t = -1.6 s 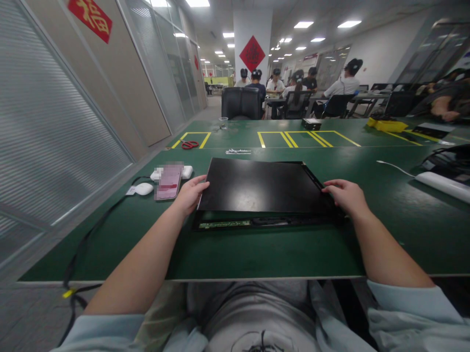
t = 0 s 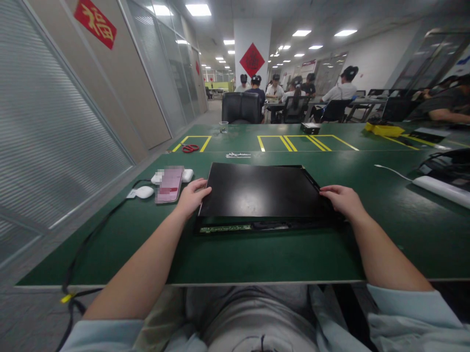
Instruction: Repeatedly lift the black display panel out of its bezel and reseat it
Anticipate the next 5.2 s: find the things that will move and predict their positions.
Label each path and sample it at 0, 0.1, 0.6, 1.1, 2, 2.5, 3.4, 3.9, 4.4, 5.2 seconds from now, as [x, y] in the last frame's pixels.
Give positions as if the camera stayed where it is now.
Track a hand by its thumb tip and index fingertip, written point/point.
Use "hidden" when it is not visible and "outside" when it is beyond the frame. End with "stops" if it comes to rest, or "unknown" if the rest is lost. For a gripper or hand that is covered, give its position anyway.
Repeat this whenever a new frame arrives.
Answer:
left hand: [212, 189]/[210, 183] [213, 191]/[210, 186] [214, 199]/[211, 194] [214, 199]/[212, 193] [211, 198]/[212, 193] [208, 197]/[207, 185] [206, 198]/[208, 187] [207, 197]/[208, 187] [213, 216]/[215, 190] [210, 224]/[214, 182]

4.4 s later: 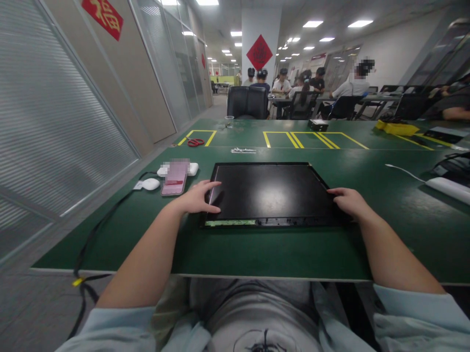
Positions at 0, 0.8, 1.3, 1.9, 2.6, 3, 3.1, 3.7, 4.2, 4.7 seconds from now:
black display panel: [268, 191] [268, 191] [268, 191] [267, 191] [261, 188] [262, 188] [262, 187] [261, 184] stops
black bezel frame: [271, 222] [271, 222] [271, 222] [271, 221] [264, 218] stops
left hand: [218, 210]/[220, 185] [215, 217]/[219, 176] [214, 217]/[218, 176] [212, 192]/[215, 180] [205, 187]/[208, 178] [205, 189]/[212, 178] [206, 189]/[213, 177] [205, 182]/[203, 173] [209, 181]/[202, 172] [212, 175]/[210, 171]
right hand: [335, 202]/[324, 193] [330, 198]/[325, 193] [330, 198]/[324, 193] [330, 197]/[324, 193] [323, 191]/[319, 192] stops

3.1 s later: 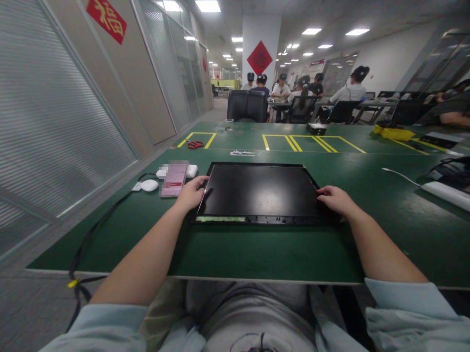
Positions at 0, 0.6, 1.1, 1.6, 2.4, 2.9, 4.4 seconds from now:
left hand: [204, 191]/[211, 179] [204, 184]/[202, 175] [207, 183]/[201, 173] [210, 177]/[209, 173] [214, 184]/[210, 176] [212, 181]/[212, 170] [218, 198]/[216, 186]

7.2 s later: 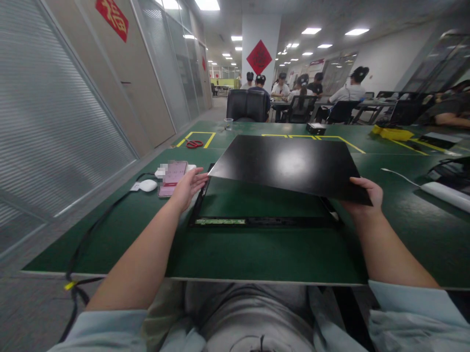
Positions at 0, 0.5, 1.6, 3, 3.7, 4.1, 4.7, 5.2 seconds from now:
black display panel: [290, 166] [260, 177] [254, 181] [259, 186] stops
left hand: [196, 168]/[203, 170] [200, 176]/[200, 173] [203, 178]/[201, 176] [213, 184]/[214, 173] stops
right hand: [349, 179]/[348, 170] [329, 188]/[321, 178] [323, 188]/[327, 184] [322, 194]/[324, 195] [322, 194]/[323, 195] stops

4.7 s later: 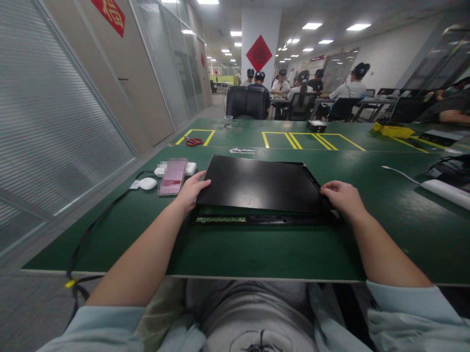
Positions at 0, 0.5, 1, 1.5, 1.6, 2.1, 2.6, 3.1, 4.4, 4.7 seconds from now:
left hand: [214, 183]/[211, 171] [214, 183]/[213, 172] [214, 183]/[212, 172] [215, 183]/[212, 172] [214, 182]/[213, 172] [214, 184]/[211, 174] [213, 189]/[210, 180] [213, 192]/[210, 185] [214, 194]/[211, 179] [225, 209]/[229, 193]

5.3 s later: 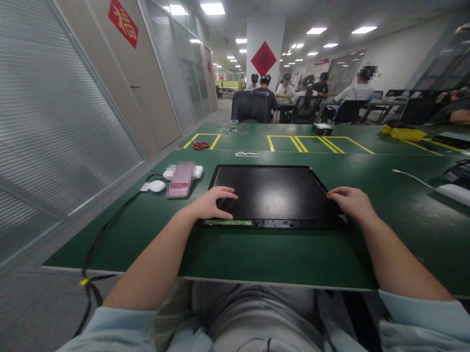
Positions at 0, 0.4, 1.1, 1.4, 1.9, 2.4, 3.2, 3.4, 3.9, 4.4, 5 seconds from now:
left hand: [232, 219]/[238, 200] [233, 218]/[238, 201] [232, 219]/[238, 200] [232, 218]/[238, 201] [232, 219]/[238, 202] [224, 192]/[225, 185] [216, 195]/[215, 181] [218, 195]/[218, 183] [209, 195]/[216, 185] [212, 190]/[215, 176] [211, 184]/[208, 171]
right hand: [329, 196]/[327, 197] [330, 196]/[327, 197] [330, 196]/[327, 196] [330, 195]/[328, 196] [329, 196]/[327, 197] [331, 193]/[328, 193] [329, 197]/[323, 188] [327, 198]/[322, 190] [325, 199]/[320, 194] stops

